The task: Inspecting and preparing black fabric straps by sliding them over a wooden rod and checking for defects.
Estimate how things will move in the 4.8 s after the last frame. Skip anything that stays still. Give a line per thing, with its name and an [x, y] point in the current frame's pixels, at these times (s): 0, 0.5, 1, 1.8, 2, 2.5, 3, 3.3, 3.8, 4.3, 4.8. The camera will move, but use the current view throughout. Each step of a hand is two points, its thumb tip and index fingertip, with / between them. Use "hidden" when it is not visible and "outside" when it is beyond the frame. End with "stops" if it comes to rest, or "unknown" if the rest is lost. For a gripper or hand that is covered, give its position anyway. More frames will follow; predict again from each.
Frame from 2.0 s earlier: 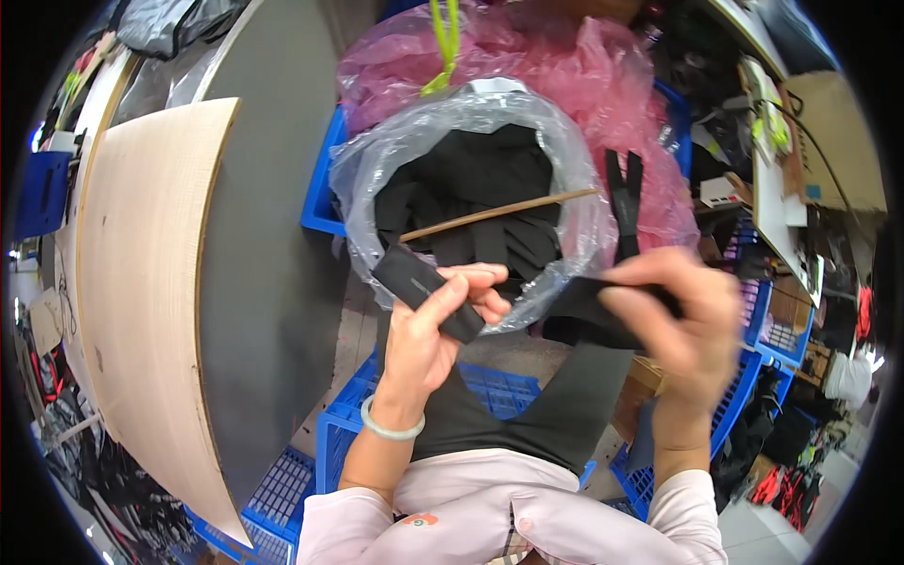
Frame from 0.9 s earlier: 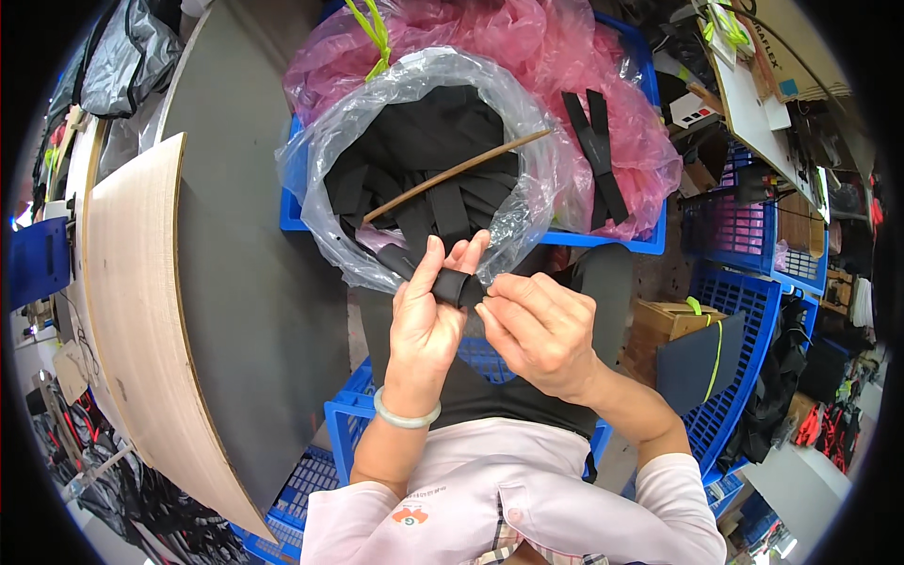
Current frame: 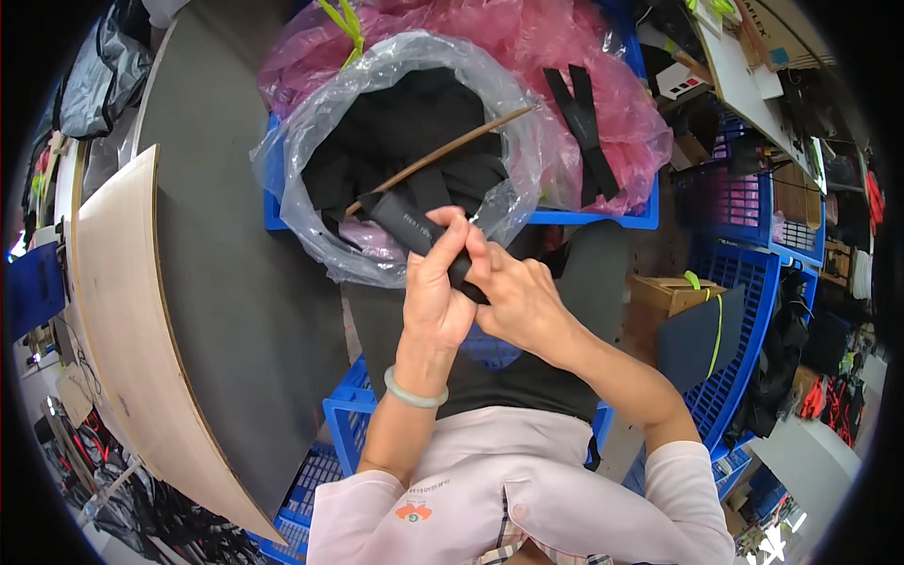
short black fabric sleeve: [417, 234] [491, 278] [484, 291] [496, 321] [511, 304] [525, 240] [542, 173] [605, 136] [589, 132] stops
long black webbing strap: [477, 291] [534, 261] [486, 361] [511, 314] [516, 290] [508, 212] [529, 152] [603, 129] [587, 125] stops
left hand: [446, 216]/[450, 210] [526, 306]/[535, 316] [530, 326]/[515, 299] [524, 328]/[522, 287] [539, 318]/[558, 319] [515, 191]/[556, 207] [533, 159]/[557, 162] [463, 201]/[467, 195] [343, 194]/[312, 180] [414, 185]/[405, 175] [401, 187]/[402, 195]
right hand: [472, 304]/[471, 274] [498, 220]/[494, 215] [500, 284]/[502, 249] [511, 301]/[544, 306] [515, 211]/[546, 241] [541, 267]/[541, 272] [572, 215]/[578, 229] [612, 148]/[612, 157] [531, 127]/[536, 122] [462, 107]/[468, 99] [465, 166]/[460, 151]

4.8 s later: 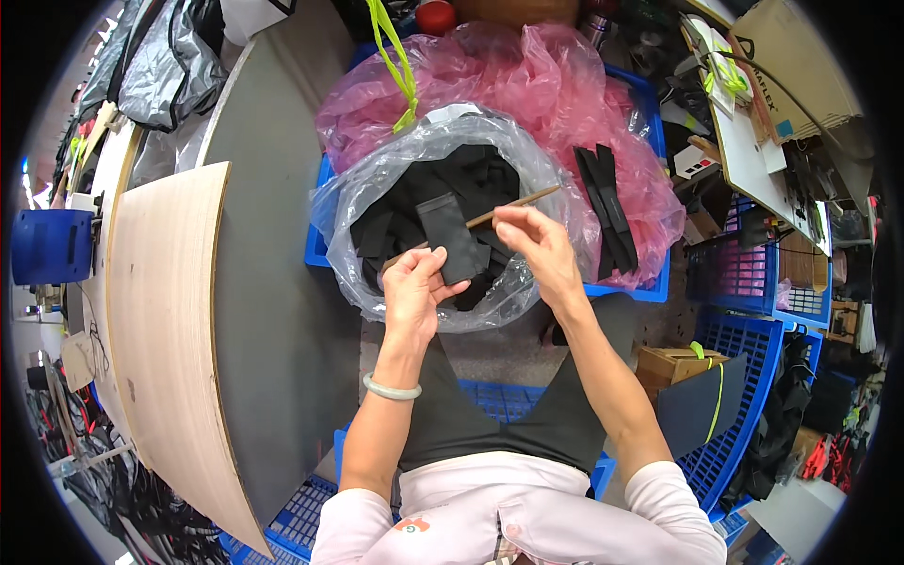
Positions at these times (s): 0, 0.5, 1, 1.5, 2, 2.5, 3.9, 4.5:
short black fabric sleeve: [449, 237] [497, 291] [514, 333] [511, 371] [526, 372] [533, 345] [529, 308] [549, 293]
left hand: [443, 248]/[443, 255] [500, 307]/[501, 310] [524, 349]/[524, 349] [493, 363]/[496, 353] [509, 360]/[514, 355] [534, 376]/[531, 346] [529, 331]/[529, 330] [532, 305]/[541, 306]
right hand: [501, 237]/[498, 223] [532, 312]/[532, 282] [559, 345]/[557, 322] [548, 383]/[545, 370] [568, 384]/[574, 371] [554, 359]/[558, 346] [547, 326]/[544, 328] [568, 318]/[595, 294]

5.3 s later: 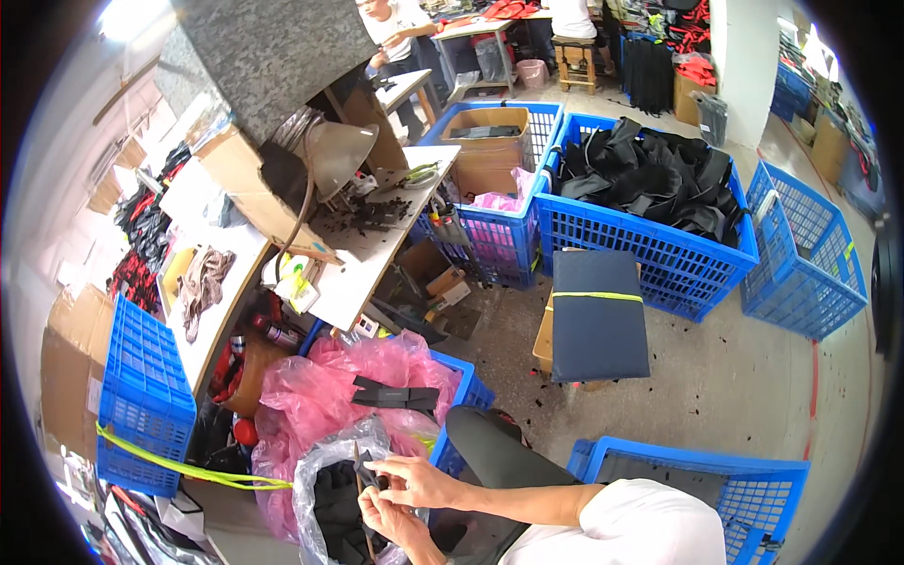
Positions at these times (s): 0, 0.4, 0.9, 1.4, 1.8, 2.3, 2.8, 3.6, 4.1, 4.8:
short black fabric sleeve: [369, 473] [374, 481] [386, 517] [372, 502] [371, 519] [372, 510] [381, 509] stops
left hand: [373, 490]/[379, 492] [383, 490]/[392, 493] [382, 519]/[392, 520] [367, 509]/[378, 514] [364, 520]/[375, 526] [377, 522]/[377, 515] [385, 518]/[392, 514] [382, 520]/[381, 511] [385, 516]/[383, 518] [395, 518]/[388, 514]
right hand: [386, 487]/[370, 464] [392, 481]/[383, 454] [392, 514]/[380, 505] [389, 513]/[373, 501] [374, 517]/[357, 514] [378, 508]/[372, 501] [385, 511]/[375, 501] [381, 509]/[379, 501] [388, 504]/[390, 496] [377, 502]/[382, 500]

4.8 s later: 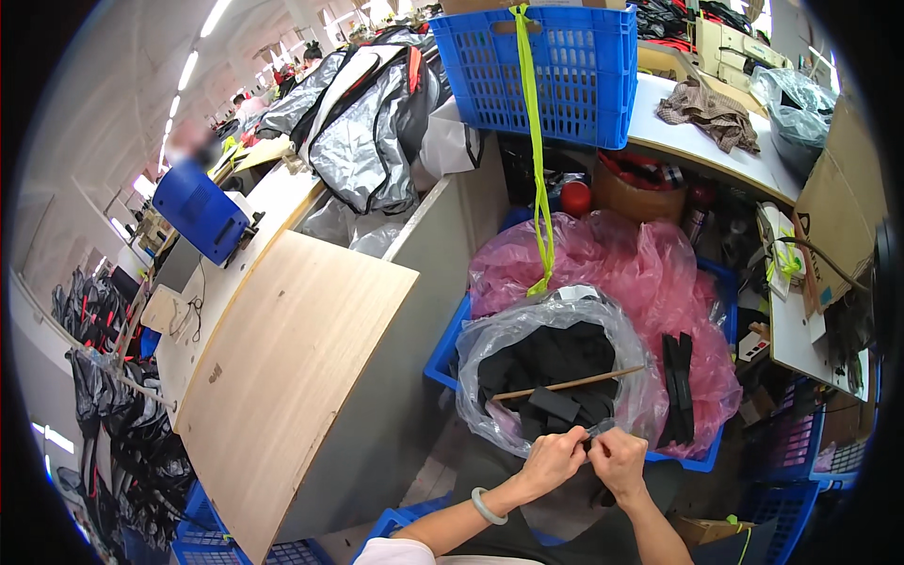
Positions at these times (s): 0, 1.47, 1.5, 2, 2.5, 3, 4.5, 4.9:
short black fabric sleeve: [588, 442] [597, 430] [598, 431] [601, 440] [604, 452] [589, 446] [572, 452] [567, 459]
left hand: [575, 446]/[577, 436] [573, 440]/[585, 432] [574, 440]/[585, 432] [586, 452]/[595, 435] [577, 454]/[594, 440] [567, 433]/[581, 428] [576, 418]/[573, 445] [557, 408]/[556, 442]
right hand: [606, 437]/[610, 444] [617, 441]/[627, 430] [615, 441]/[627, 430] [620, 433]/[627, 432] [625, 443]/[627, 445] [605, 453]/[595, 443] [574, 456]/[562, 485] [579, 463]/[572, 471]

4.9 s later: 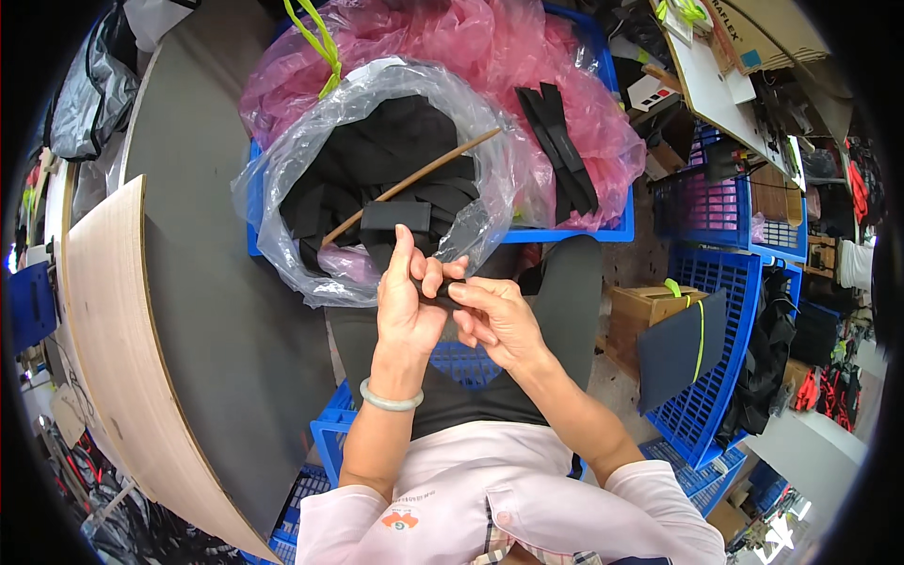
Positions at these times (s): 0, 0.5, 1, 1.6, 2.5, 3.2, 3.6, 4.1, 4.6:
short black fabric sleeve: [439, 292] [423, 299] [420, 296] [384, 259] [304, 251] [259, 253] [249, 246] [262, 247] [307, 242]
wooden rod: [408, 181] [408, 181] [408, 181] [408, 181] [428, 275] [376, 304] [377, 269] [367, 272] [378, 278]
left hand: [392, 228]/[412, 275] [424, 248]/[420, 281] [412, 238]/[410, 277] [371, 208]/[375, 244] [269, 218]/[290, 239] [251, 230]/[296, 255] [274, 208]/[287, 250] [244, 261]/[314, 262] [298, 239]/[313, 236]
right hand: [458, 292]/[454, 305] [456, 327]/[438, 302] [458, 328]/[433, 305] [406, 278]/[403, 267] [540, 304]/[528, 279] [458, 368]/[445, 357] [455, 324]/[442, 304] [439, 324]/[429, 319] [446, 334]/[429, 334]

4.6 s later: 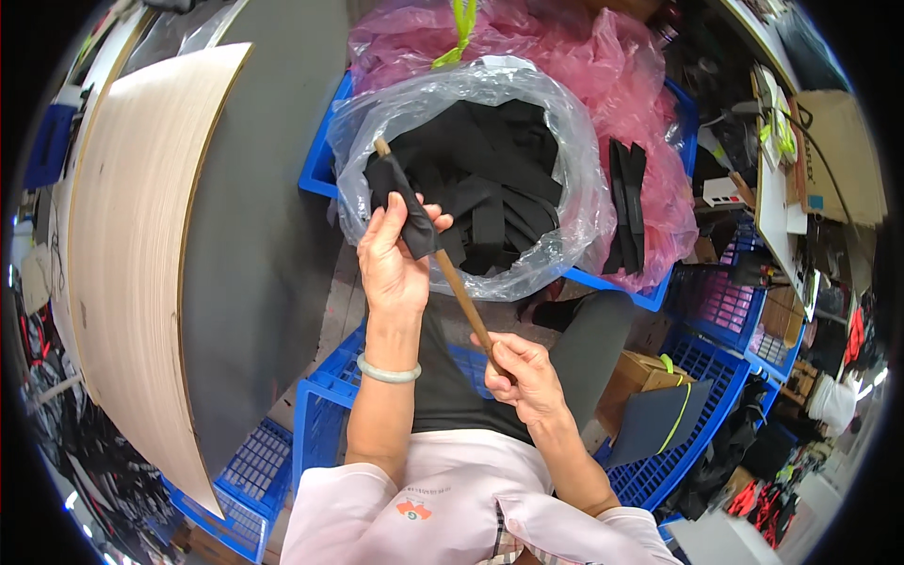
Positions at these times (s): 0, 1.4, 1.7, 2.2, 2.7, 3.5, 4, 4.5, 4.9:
short black fabric sleeve: [403, 202] [499, 275] [494, 283] [388, 257] [378, 205] [421, 153] [386, 185] [379, 199] [483, 295]
wooden rod: [445, 264] [508, 182] stops
long black webbing strap: hidden hidden hidden [393, 185] [412, 179] [434, 128] [610, 107] [675, 228] [560, 319]
left hand: [396, 196]/[410, 199] [507, 301]/[517, 318] [512, 293]/[524, 303] [390, 232]/[417, 224] [397, 184]/[395, 164] [442, 156]/[429, 123] [395, 182]/[388, 178] [397, 193]/[397, 187] [524, 299]/[519, 301]
right hand: [501, 343]/[480, 338] [506, 232]/[511, 244] [490, 243]/[495, 252] [404, 161]/[396, 150] [431, 191]/[432, 175] [451, 140]/[450, 134] [723, 104]/[714, 96] [713, 225]/[707, 215] [552, 333]/[572, 302]

